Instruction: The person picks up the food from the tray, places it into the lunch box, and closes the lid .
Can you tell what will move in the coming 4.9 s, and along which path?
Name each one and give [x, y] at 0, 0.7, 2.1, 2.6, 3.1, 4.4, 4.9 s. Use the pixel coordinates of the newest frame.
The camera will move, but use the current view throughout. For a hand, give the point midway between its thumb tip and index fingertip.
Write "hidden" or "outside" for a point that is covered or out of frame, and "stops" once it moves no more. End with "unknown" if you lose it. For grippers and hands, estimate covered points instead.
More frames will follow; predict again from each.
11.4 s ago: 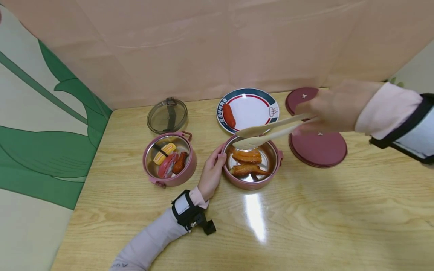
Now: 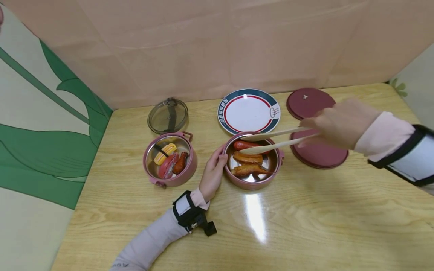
cream kitchen tongs: hidden [291, 147] [343, 117] [367, 107] [385, 102] [382, 113] [383, 118]

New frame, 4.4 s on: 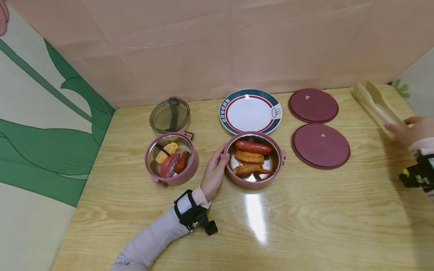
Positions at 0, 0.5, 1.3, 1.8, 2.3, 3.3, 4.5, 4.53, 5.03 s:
large maroon lid: [321, 146] [321, 146] [321, 146] [321, 146] [321, 146] [321, 146] [332, 143] [332, 143] [341, 140]
right hand: [411, 120] [406, 125] [409, 124] [417, 120] [401, 120] [371, 131] [359, 135] [360, 134] [369, 129]

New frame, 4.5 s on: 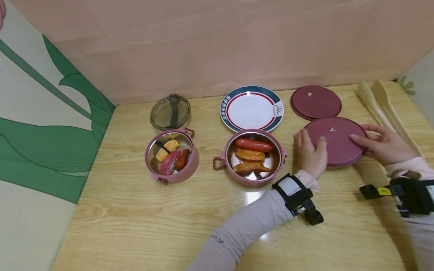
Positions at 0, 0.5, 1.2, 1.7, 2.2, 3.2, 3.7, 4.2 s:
large maroon lid: [334, 142] [344, 139] [348, 131] [336, 132] [314, 132] [275, 144] [261, 149] [255, 151]
left hand: [325, 131] [331, 130] [331, 117] [313, 114] [296, 110] [259, 124] [245, 129] [240, 133]
right hand: [363, 133] [373, 127] [353, 151] [335, 155] [367, 114] [308, 122] [293, 128] [286, 130]

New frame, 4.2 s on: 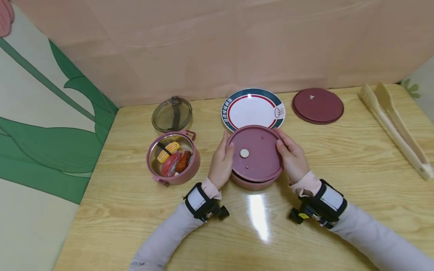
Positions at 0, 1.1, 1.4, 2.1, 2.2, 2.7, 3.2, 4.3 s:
left hand: [240, 135] [243, 139] [245, 139] [276, 128] [295, 127] [348, 123] [322, 117] unknown
right hand: [287, 133] [283, 137] [282, 136] [300, 134] [310, 132] [360, 125] [373, 117] unknown

